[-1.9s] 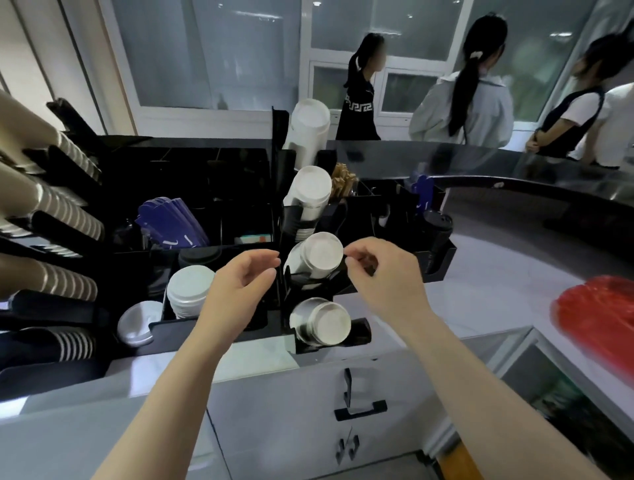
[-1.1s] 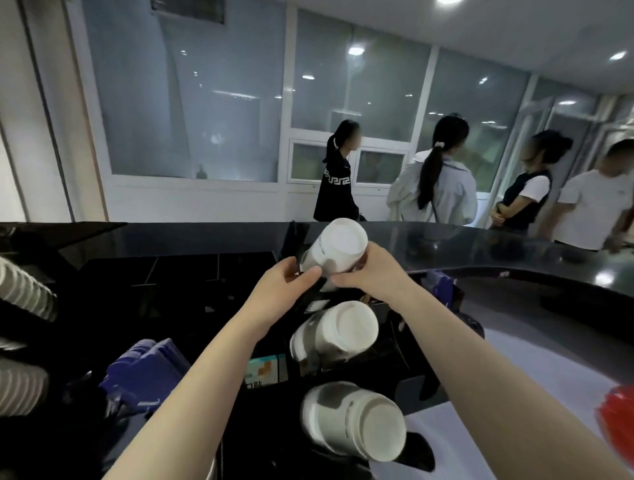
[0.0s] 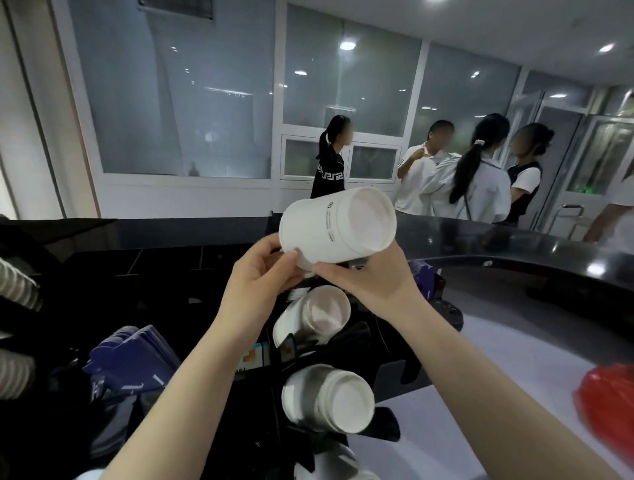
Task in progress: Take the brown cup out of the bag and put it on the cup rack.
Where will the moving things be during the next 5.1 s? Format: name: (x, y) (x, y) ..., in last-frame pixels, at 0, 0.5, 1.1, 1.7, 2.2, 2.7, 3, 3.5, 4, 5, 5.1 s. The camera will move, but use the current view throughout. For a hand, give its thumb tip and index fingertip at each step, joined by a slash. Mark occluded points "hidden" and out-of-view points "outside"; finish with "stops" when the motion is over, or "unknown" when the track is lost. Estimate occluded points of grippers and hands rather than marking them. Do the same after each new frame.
white paper cup: (337, 228) (374, 357) outside (363, 476) (335, 467) (338, 474) stops
left hand: (295, 253)/(304, 236) (320, 386)/(339, 376) outside/(306, 471) outside outside outside/(299, 459) (284, 425)/(298, 400) (271, 286)/(276, 263) (295, 258)/(291, 243) (297, 243)/(289, 232) (301, 245)/(284, 228)
right hand: (312, 264)/(334, 217) (426, 430)/(433, 337) outside outside/(395, 467) outside/(361, 459) outside/(373, 450) (376, 409)/(368, 385) (340, 264)/(357, 256) (301, 273)/(309, 236) (300, 274)/(314, 233) (300, 273)/(316, 233)

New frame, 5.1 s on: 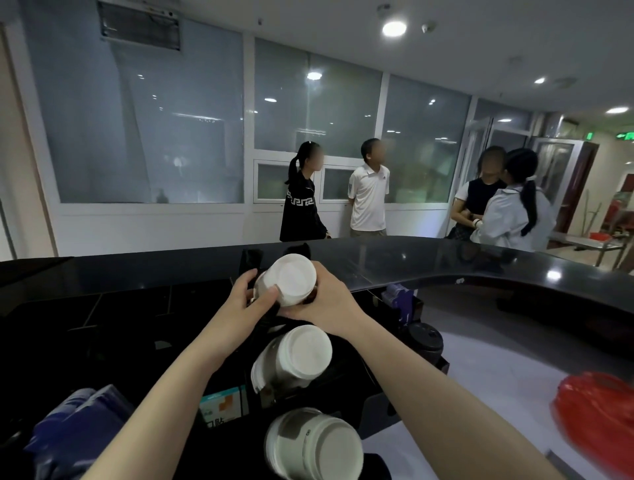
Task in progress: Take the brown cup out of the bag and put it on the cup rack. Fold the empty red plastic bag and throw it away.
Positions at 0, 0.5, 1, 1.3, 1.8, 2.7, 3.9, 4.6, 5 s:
white paper cup: (287, 281) (323, 285) outside outside outside outside hidden hidden hidden
red plastic bag: (596, 421) (596, 421) (596, 421) (596, 421) (596, 421) (596, 421) (596, 421) (627, 415) (617, 376)
left hand: (277, 285)/(258, 264) (312, 325)/(290, 261) outside/(339, 431) outside outside outside outside (630, 414)/(583, 362) outside/(620, 404)
right hand: (277, 312)/(292, 267) (304, 320)/(330, 249) outside/(428, 402) outside outside outside outside outside outside

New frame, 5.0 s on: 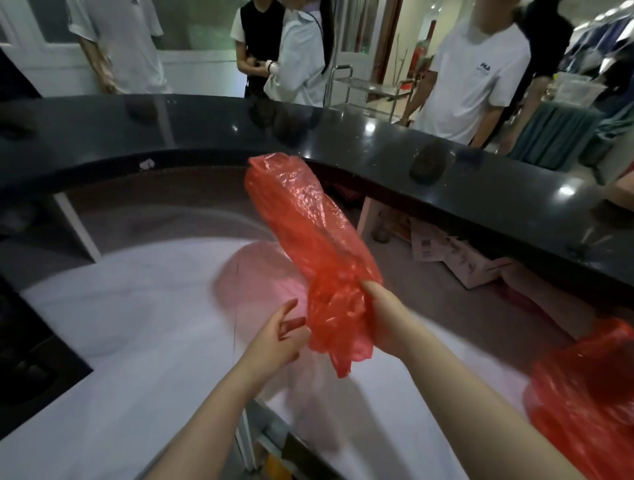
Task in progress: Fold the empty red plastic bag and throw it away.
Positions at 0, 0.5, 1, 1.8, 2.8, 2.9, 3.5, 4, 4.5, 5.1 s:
red plastic bag: (319, 252) (284, 253) (328, 284) outside outside outside outside outside outside (501, 455)
left hand: (314, 327)/(299, 297) (274, 292)/(267, 278) (295, 323)/(268, 274) (269, 359)/(271, 366) (374, 383)/(374, 400) (371, 395)/(378, 403) (270, 400)/(279, 395) (282, 402)/(286, 399) (282, 418)/(293, 406) (290, 449)/(298, 416)
right hand: (347, 275)/(333, 288) (304, 346)/(305, 290) (396, 290)/(384, 297) (564, 362)/(547, 358) outside/(614, 426) outside/(609, 421) outside outside outside outside

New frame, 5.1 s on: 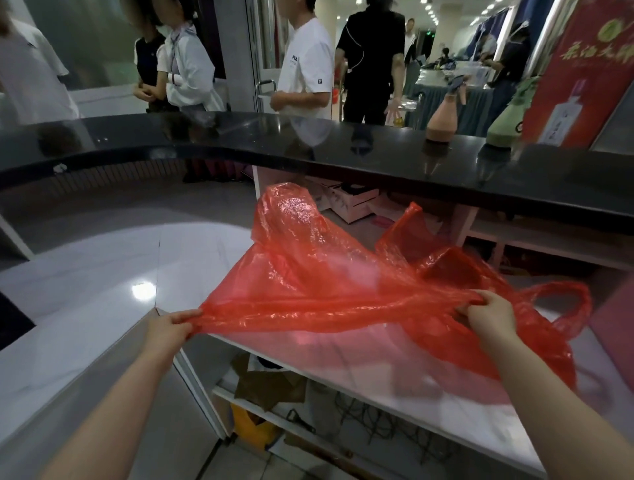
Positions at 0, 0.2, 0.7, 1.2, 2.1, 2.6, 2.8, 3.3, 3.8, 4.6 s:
red plastic bag: (307, 275) (307, 277) (311, 291) (306, 289) (305, 293) (286, 288) (280, 287) (286, 280) (280, 280) (262, 284)
left hand: (196, 329)/(202, 311) (218, 319)/(219, 291) (309, 322)/(296, 297) (259, 262)/(266, 252) (259, 266)/(268, 266) (205, 246)/(210, 250) (209, 246)/(216, 237) (236, 213)/(238, 220) (237, 230)/(237, 230) (208, 214)/(209, 218)
right hand: (457, 313)/(456, 297) (436, 311)/(458, 264) (425, 292)/(409, 258) (364, 259)/(357, 244) (352, 227)/(351, 229) (394, 223)/(385, 221) (391, 227)/(381, 220) (391, 234)/(381, 230) (399, 242)/(389, 228) (389, 243)/(391, 236)

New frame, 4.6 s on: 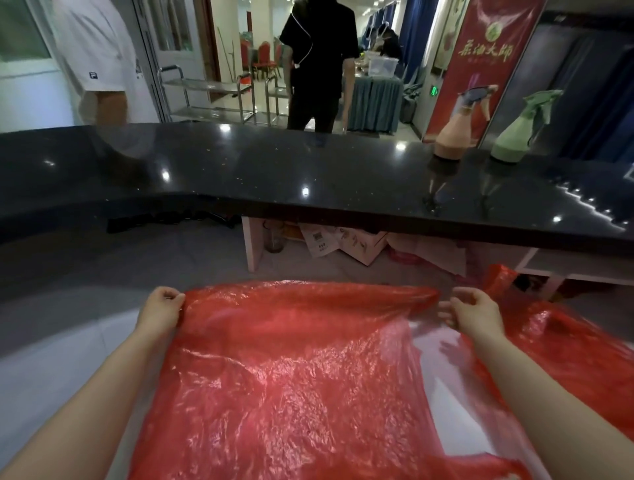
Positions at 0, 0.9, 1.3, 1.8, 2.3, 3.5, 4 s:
red plastic bag: (287, 381) (266, 387) (269, 383) (268, 382) (268, 388) (288, 400) (309, 397)
left hand: (181, 295)/(184, 301) (148, 307)/(155, 319) (157, 293)/(159, 306) (158, 290)/(159, 307) (221, 324)/(208, 301) (220, 380)/(205, 340) (237, 473)/(208, 425)
right hand: (453, 302)/(452, 293) (420, 293)/(419, 288) (425, 290)/(425, 289) (420, 294)/(416, 287) (302, 312)/(307, 288) (326, 350)/(336, 309) (393, 435)/(380, 390)

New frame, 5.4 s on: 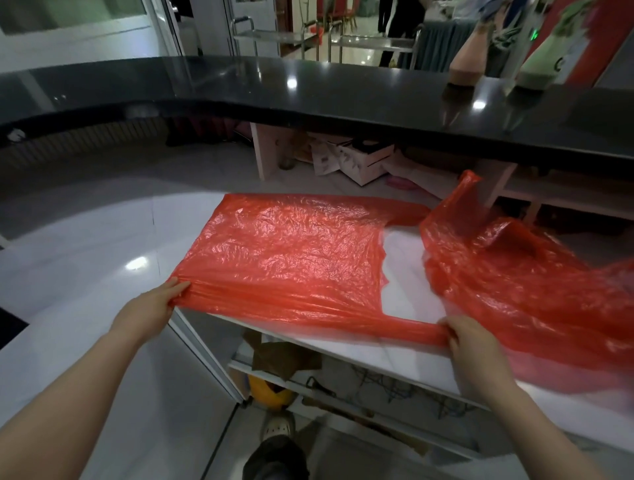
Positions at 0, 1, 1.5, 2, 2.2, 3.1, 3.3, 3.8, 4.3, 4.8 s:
red plastic bag: (292, 262) (292, 247) (272, 247) (276, 253) (276, 259) (272, 275) (273, 274) (272, 266) stops
left hand: (170, 301)/(185, 279) (154, 268)/(156, 268) (119, 242)/(142, 242) (158, 274)/(164, 272) (157, 272)/(161, 276) (167, 268)/(166, 276) (158, 272)/(163, 280) (171, 259)/(155, 243) (224, 260)/(216, 236) (226, 254)/(216, 230)
right hand: (454, 339)/(438, 326) (367, 294)/(387, 252) (364, 250)/(361, 253) (371, 249)/(372, 258) (366, 260)/(366, 272) (361, 258)/(367, 272) (370, 261)/(364, 262) (359, 251)/(374, 239) (319, 238)/(331, 220) (314, 226)/(328, 213)

